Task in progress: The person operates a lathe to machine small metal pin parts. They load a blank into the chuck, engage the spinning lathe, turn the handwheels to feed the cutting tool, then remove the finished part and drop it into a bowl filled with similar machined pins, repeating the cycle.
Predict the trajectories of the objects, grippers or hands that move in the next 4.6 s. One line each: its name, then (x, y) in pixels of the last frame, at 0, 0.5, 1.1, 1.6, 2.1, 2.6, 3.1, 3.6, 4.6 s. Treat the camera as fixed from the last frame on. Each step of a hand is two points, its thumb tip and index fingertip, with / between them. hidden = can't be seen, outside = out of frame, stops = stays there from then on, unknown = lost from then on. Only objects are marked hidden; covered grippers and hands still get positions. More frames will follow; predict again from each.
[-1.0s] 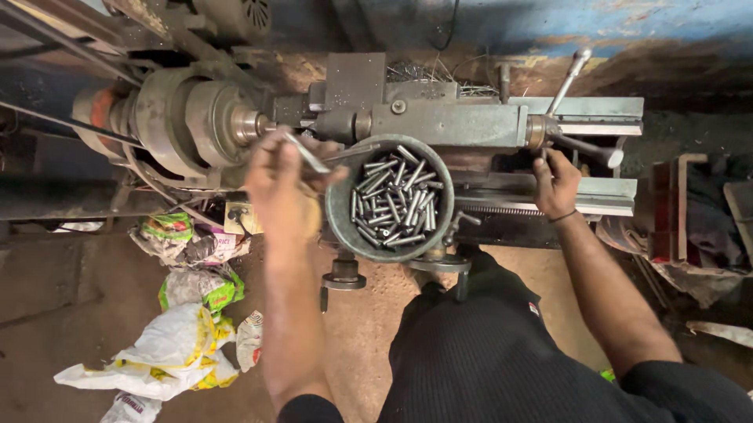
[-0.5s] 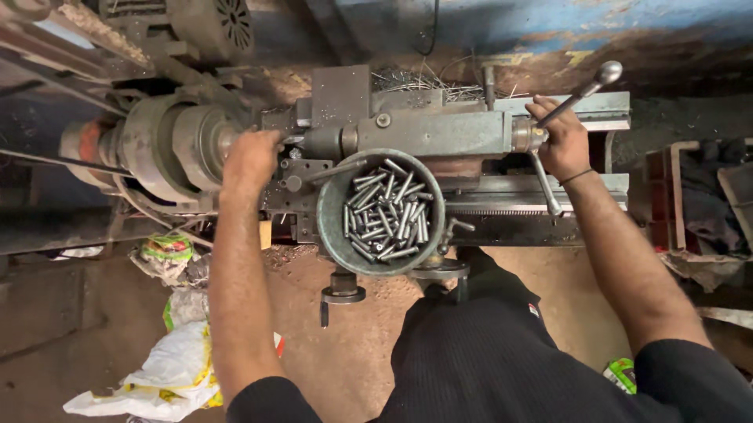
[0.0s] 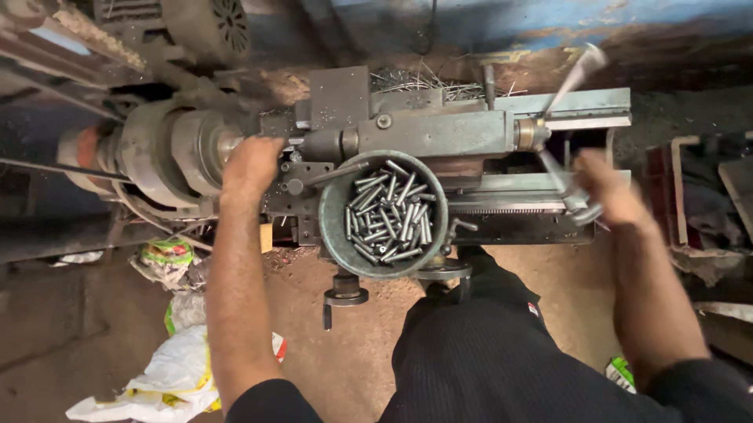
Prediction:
spoked tailstock feed wheel: (539, 133) (541, 131) (550, 130) (555, 127) (556, 125) (554, 124) (554, 124) (553, 123) (542, 131)
left hand: (274, 151)/(279, 150) (272, 211)/(261, 197) (327, 299)/(335, 295) (386, 288)/(387, 294) (344, 288)/(357, 282) (382, 293)/(331, 289) (325, 278)/(331, 275) (339, 288)/(349, 283) (389, 228)/(381, 219)
right hand: (583, 149)/(570, 154) (621, 180)/(645, 152) (656, 199)/(678, 134) (653, 163)/(617, 157) (638, 150)/(618, 157) (637, 150)/(618, 159) (570, 150)/(578, 139) (544, 158)/(551, 156) (556, 96)/(555, 87)

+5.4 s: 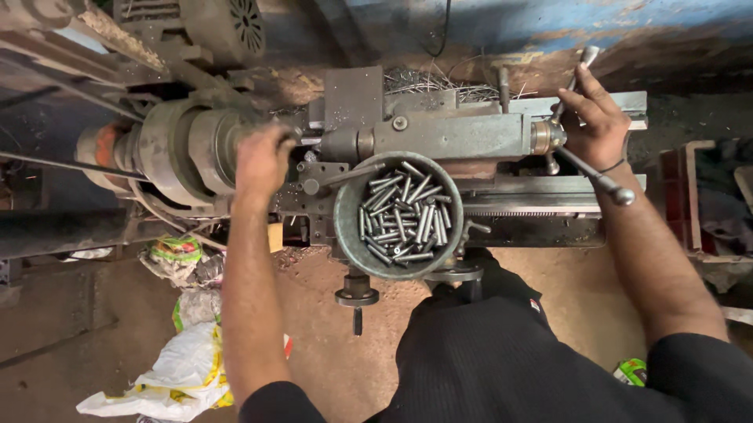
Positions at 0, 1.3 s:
left hand: (287, 140)/(286, 131) (293, 220)/(284, 208)
right hand: (561, 106)/(564, 92) (631, 86)/(677, 50)

